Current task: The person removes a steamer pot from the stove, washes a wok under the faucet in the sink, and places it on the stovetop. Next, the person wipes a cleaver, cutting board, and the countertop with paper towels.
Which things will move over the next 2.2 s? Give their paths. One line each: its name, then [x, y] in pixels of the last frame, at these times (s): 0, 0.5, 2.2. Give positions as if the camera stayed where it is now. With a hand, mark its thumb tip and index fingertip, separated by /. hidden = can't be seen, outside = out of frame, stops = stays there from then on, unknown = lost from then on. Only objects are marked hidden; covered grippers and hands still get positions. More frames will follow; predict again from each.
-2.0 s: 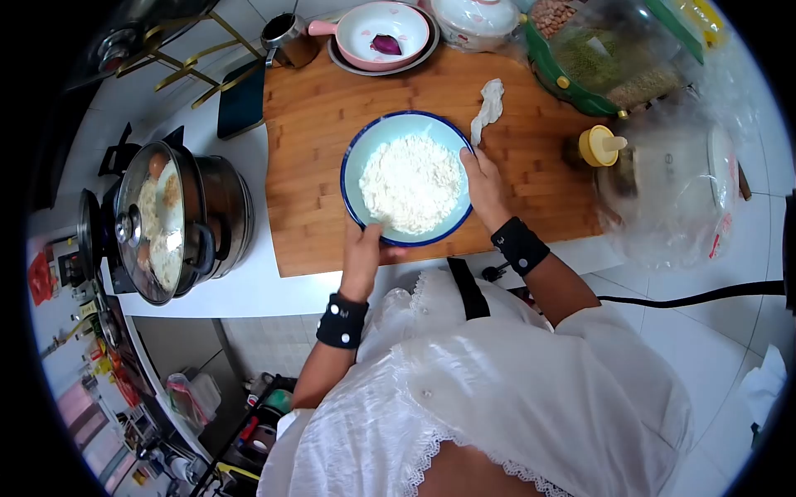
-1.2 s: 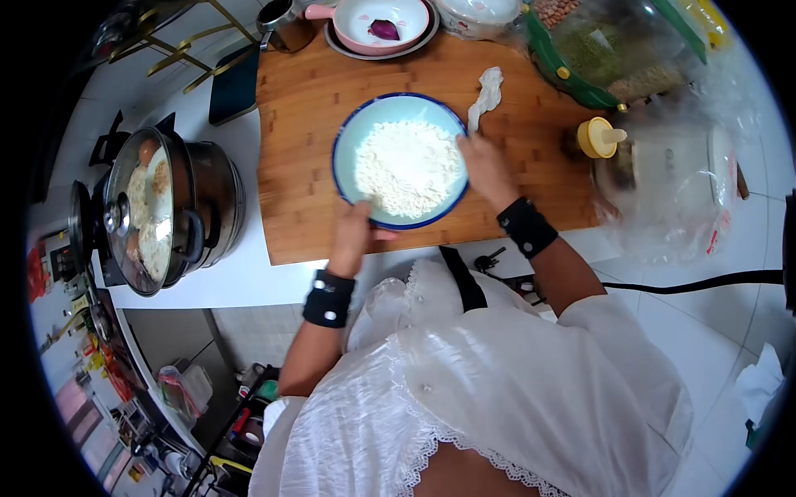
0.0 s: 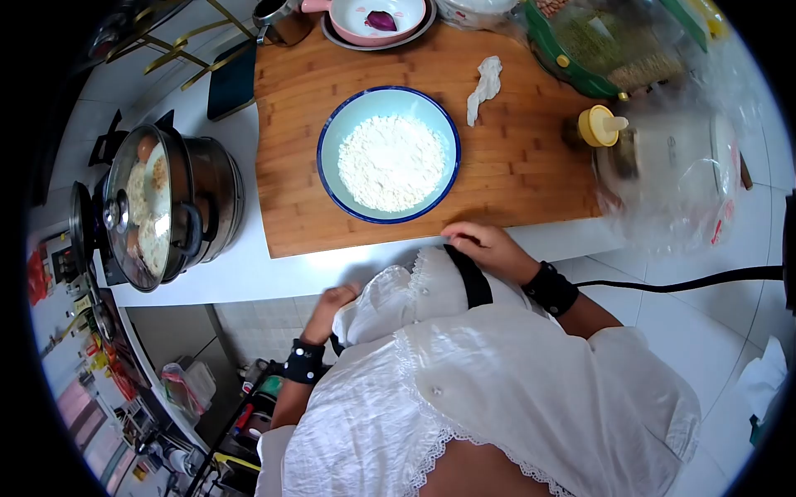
left hand: [351, 279]/[355, 302] [367, 293]/[369, 307] [331, 416]/[335, 407]
right hand: [458, 237]/[448, 227] [462, 258]/[451, 259] [387, 348]/[391, 342]

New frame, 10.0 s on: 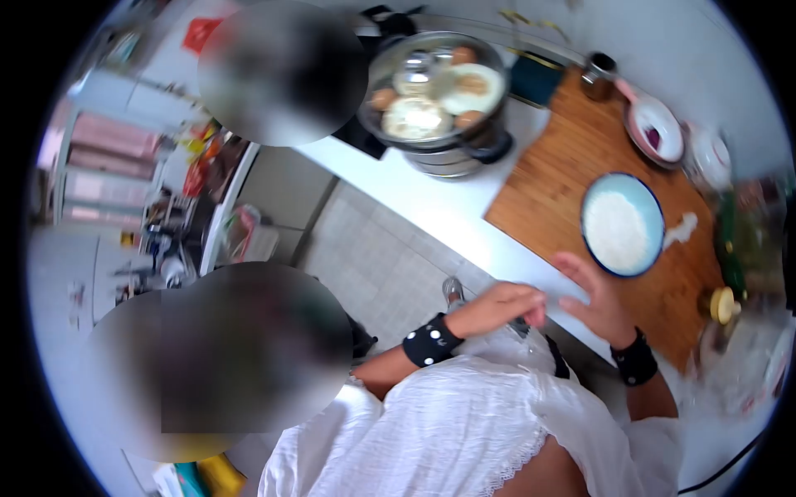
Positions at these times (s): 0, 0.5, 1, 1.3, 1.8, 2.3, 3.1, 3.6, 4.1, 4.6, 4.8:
black-striped cleaver: hidden hidden [218, 164] [218, 164] [218, 164] [218, 164] [212, 166] [216, 161] [214, 150] [237, 141] [255, 156]
left hand: [528, 294]/[526, 319] [294, 315]/[315, 314] [208, 303]/[210, 295] [192, 265]/[199, 251] [197, 190]/[193, 182] [214, 170]/[208, 170] [201, 179]/[201, 176] [197, 204]/[198, 203] [214, 166]/[215, 163] [231, 165]/[234, 163] [249, 176]/[252, 174]
right hand: [553, 292]/[550, 263] [294, 285]/[295, 308] [202, 312]/[204, 298] [192, 258]/[191, 252] [191, 180]/[192, 190] [210, 168]/[211, 170] [203, 172]/[205, 171] [209, 167]/[213, 165] [208, 155]/[211, 153] [221, 163]/[225, 164] [237, 188]/[243, 189]

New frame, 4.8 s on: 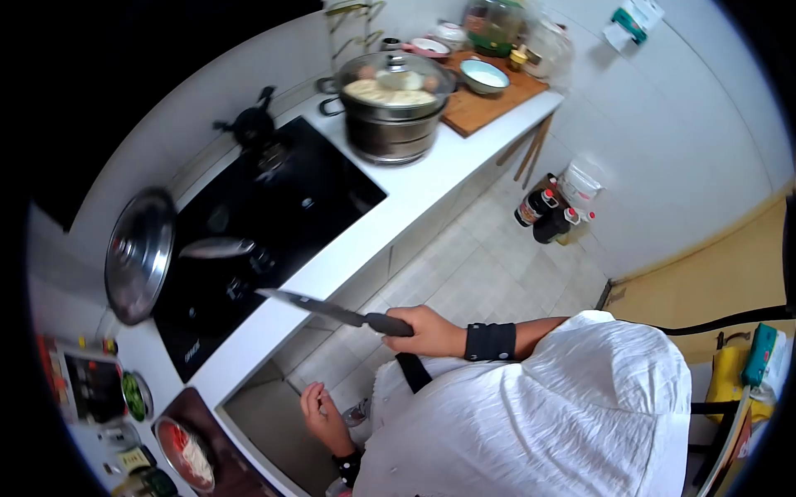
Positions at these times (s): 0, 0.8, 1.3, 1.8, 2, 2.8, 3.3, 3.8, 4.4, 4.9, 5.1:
crumpled used paper towel: hidden [483, 61] [483, 61] [484, 56] [470, 65] [526, 38] [558, 53] [556, 62] [549, 68] [558, 74] [561, 77]
black-striped cleaver: [326, 309] [561, 135] [578, 114] [554, 90] [547, 87] [519, 67] stops
fresh white paper towel sheet: [617, 36] [617, 36] [617, 36] [617, 36] [617, 36] [617, 36] [617, 36] [609, 58] [580, 64] [564, 58] [563, 66]
left hand: [323, 392]/[322, 386] [509, 162]/[510, 158] [550, 112]/[550, 108] [502, 62]/[496, 56] [482, 66]/[478, 62] [532, 30]/[537, 30] [557, 40]/[558, 43] [561, 50]/[562, 53] [550, 54]/[552, 58] [556, 59]/[557, 63] [555, 63]/[559, 67]
right hand: [389, 338]/[393, 332] [569, 154]/[571, 159] [590, 121]/[588, 124] [575, 91]/[575, 97] [565, 87]/[565, 92] [538, 65]/[537, 62] [582, 57]/[582, 59] [602, 69]/[600, 71] [591, 74]/[589, 77] [570, 63]/[568, 59] [563, 71]/[560, 64]

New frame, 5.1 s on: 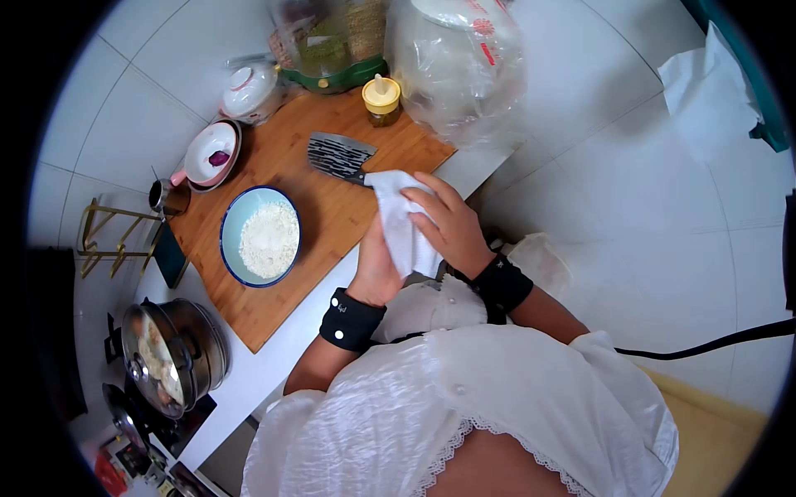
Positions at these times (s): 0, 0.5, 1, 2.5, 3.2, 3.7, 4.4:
crumpled used paper towel: [453, 185] [477, 192] hidden hidden hidden hidden hidden
black-striped cleaver: [342, 159] [345, 158] [361, 162] [392, 210] [380, 191] [419, 195] [274, 483]
fresh white paper towel sheet: [404, 221] [470, 180] [465, 182] [404, 168] [438, 169] [390, 221] [224, 458]
left hand: [386, 205]/[416, 194] [387, 175]/[376, 174] [363, 205]/[358, 201] [395, 255]/[385, 244] [378, 241]/[398, 269] [406, 280]/[427, 316] [298, 489]/outside
right hand: [417, 219]/[413, 193] [495, 184]/[480, 176] [481, 177]/[470, 173] [419, 184]/[405, 160] [457, 163]/[453, 146] [426, 245]/[404, 236] [271, 457]/[248, 459]

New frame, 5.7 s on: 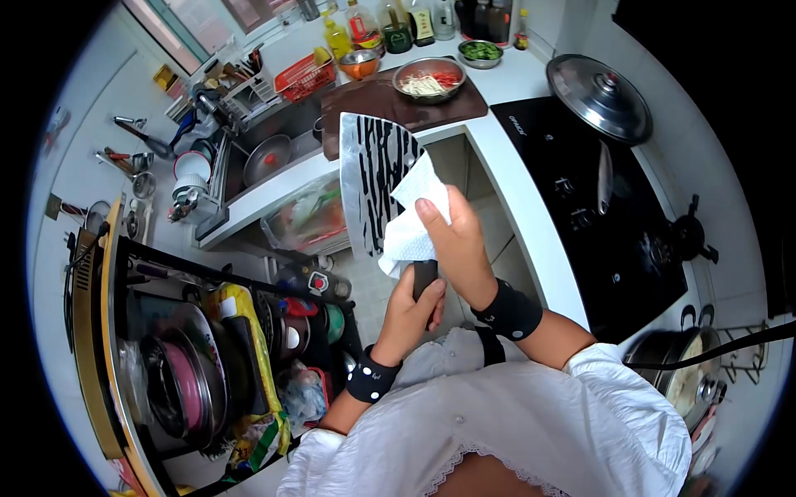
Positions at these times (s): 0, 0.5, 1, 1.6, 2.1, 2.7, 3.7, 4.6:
black-striped cleaver: [379, 186] [268, 121] [267, 70] [263, 50] [252, 53] [237, 64] [219, 74] [209, 79]
fresh white paper towel sheet: [413, 221] [317, 147] [268, 103] [276, 70] [270, 85] [250, 108] [248, 122] [257, 140]
left hand: [444, 284]/[440, 285] [329, 179]/[322, 168] [277, 130]/[278, 120] [282, 78]/[284, 78] [272, 91]/[268, 89] [252, 106]/[252, 104] [248, 121]/[246, 122] [253, 142]/[258, 140]
right hand: [426, 202]/[425, 201] [326, 141]/[328, 138] [269, 93]/[278, 90] [287, 52]/[287, 53] [262, 49]/[259, 54] [247, 58]/[247, 63] [231, 73]/[231, 66] [220, 83]/[217, 81]

